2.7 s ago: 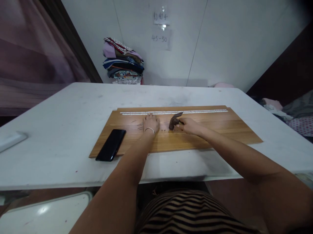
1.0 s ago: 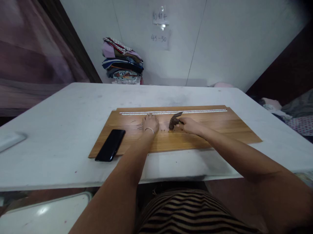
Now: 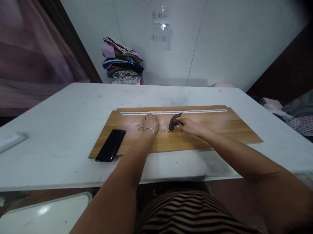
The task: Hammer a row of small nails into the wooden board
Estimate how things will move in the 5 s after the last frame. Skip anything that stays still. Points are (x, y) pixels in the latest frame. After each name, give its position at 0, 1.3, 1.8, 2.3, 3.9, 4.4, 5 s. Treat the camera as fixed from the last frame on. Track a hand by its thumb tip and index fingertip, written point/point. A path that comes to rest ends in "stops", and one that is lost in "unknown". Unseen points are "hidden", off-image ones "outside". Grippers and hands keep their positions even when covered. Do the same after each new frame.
claw hammer: (176, 122) (176, 121) (176, 121) (176, 122) (158, 129) (161, 117) (163, 120)
left hand: (157, 118)/(156, 118) (159, 116)/(159, 120) (157, 116)/(159, 117) (157, 117)/(159, 119) (169, 107)/(169, 114) (163, 122)/(161, 124) unknown
right hand: (177, 127)/(177, 128) (177, 125)/(177, 127) (177, 126)/(177, 128) (177, 126)/(178, 128) (167, 118)/(164, 117) (212, 120)/(212, 121) (211, 120)/(211, 122)

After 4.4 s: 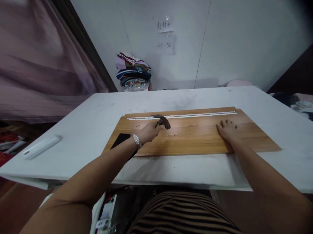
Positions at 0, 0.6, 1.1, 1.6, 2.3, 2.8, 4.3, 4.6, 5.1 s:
claw hammer: (161, 122) (164, 125) (166, 127) stops

